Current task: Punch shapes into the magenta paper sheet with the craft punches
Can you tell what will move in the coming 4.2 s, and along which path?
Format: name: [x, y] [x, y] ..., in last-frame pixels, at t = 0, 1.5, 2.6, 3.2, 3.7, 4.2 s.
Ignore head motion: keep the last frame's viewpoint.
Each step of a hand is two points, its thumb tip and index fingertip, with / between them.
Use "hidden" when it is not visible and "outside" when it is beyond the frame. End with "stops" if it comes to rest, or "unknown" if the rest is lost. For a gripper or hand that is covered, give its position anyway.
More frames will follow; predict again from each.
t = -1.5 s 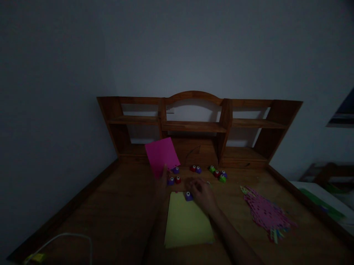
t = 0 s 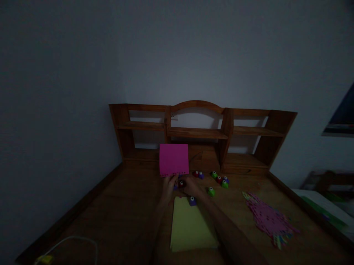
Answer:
magenta paper sheet: [174, 160] hidden [176, 165] [176, 167] [176, 170] [180, 173]
right hand: [183, 188]/[177, 185] [197, 193]/[195, 184] [201, 189]/[200, 184] [200, 193]/[199, 185] stops

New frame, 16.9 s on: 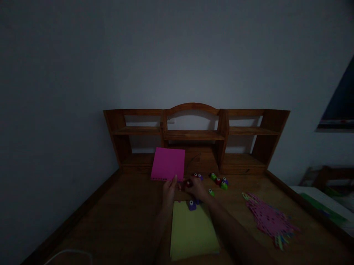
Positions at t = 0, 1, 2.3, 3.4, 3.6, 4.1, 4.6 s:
magenta paper sheet: [168, 164] [185, 169] [189, 169] [194, 174] stops
red craft punch: [188, 184] [203, 186] [199, 193] [197, 198] stops
left hand: [177, 176]/[180, 185] [190, 184]/[190, 192] [191, 186]/[190, 194] [195, 187]/[194, 196] stops
right hand: [187, 187]/[185, 183] [204, 188]/[204, 186] [198, 195]/[196, 191] [198, 195]/[198, 200] [199, 194]/[197, 199] [198, 194]/[196, 199] [197, 194]/[195, 196]

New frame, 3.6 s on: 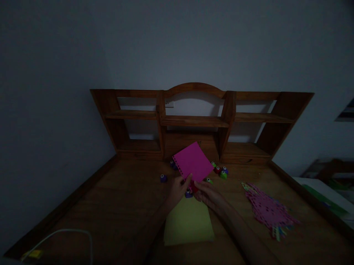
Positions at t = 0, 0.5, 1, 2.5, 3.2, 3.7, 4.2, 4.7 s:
magenta paper sheet: [192, 163] [193, 163] [193, 163] [188, 155] [191, 156] [190, 154] [194, 155] [197, 157]
red craft punch: [194, 188] [194, 188] [194, 188] [202, 181] [203, 178] [198, 180] [194, 181] [193, 181]
left hand: [192, 176]/[191, 185] [192, 176]/[192, 186] [192, 176]/[191, 186] [187, 172]/[186, 182] [186, 171]/[188, 176] [187, 171]/[187, 180] [187, 173]/[185, 182] [188, 175]/[190, 178]
right hand: [195, 183]/[194, 188] [195, 183]/[193, 188] [193, 183]/[192, 185] [205, 172]/[199, 183] [207, 170]/[199, 181] [198, 179]/[195, 181] [192, 185]/[191, 181] [192, 185]/[191, 183]

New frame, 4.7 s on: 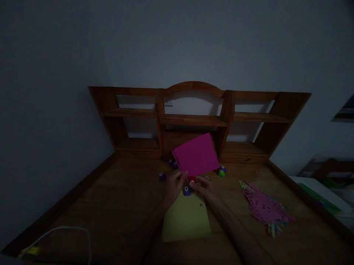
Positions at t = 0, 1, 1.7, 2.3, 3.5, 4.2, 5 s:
magenta paper sheet: [196, 155] [196, 164] [197, 161] [198, 161] [196, 162] [194, 164] [196, 162]
left hand: [187, 173]/[188, 176] [191, 176]/[190, 185] [192, 176]/[191, 185] [192, 176]/[191, 185] [191, 175]/[193, 186] [186, 171]/[191, 181] [189, 173]/[191, 178]
right hand: [191, 184]/[190, 181] [195, 177]/[192, 183] [195, 176]/[193, 184] [196, 177]/[194, 186] [195, 179]/[195, 186] [195, 177]/[193, 188] [199, 175]/[196, 179]

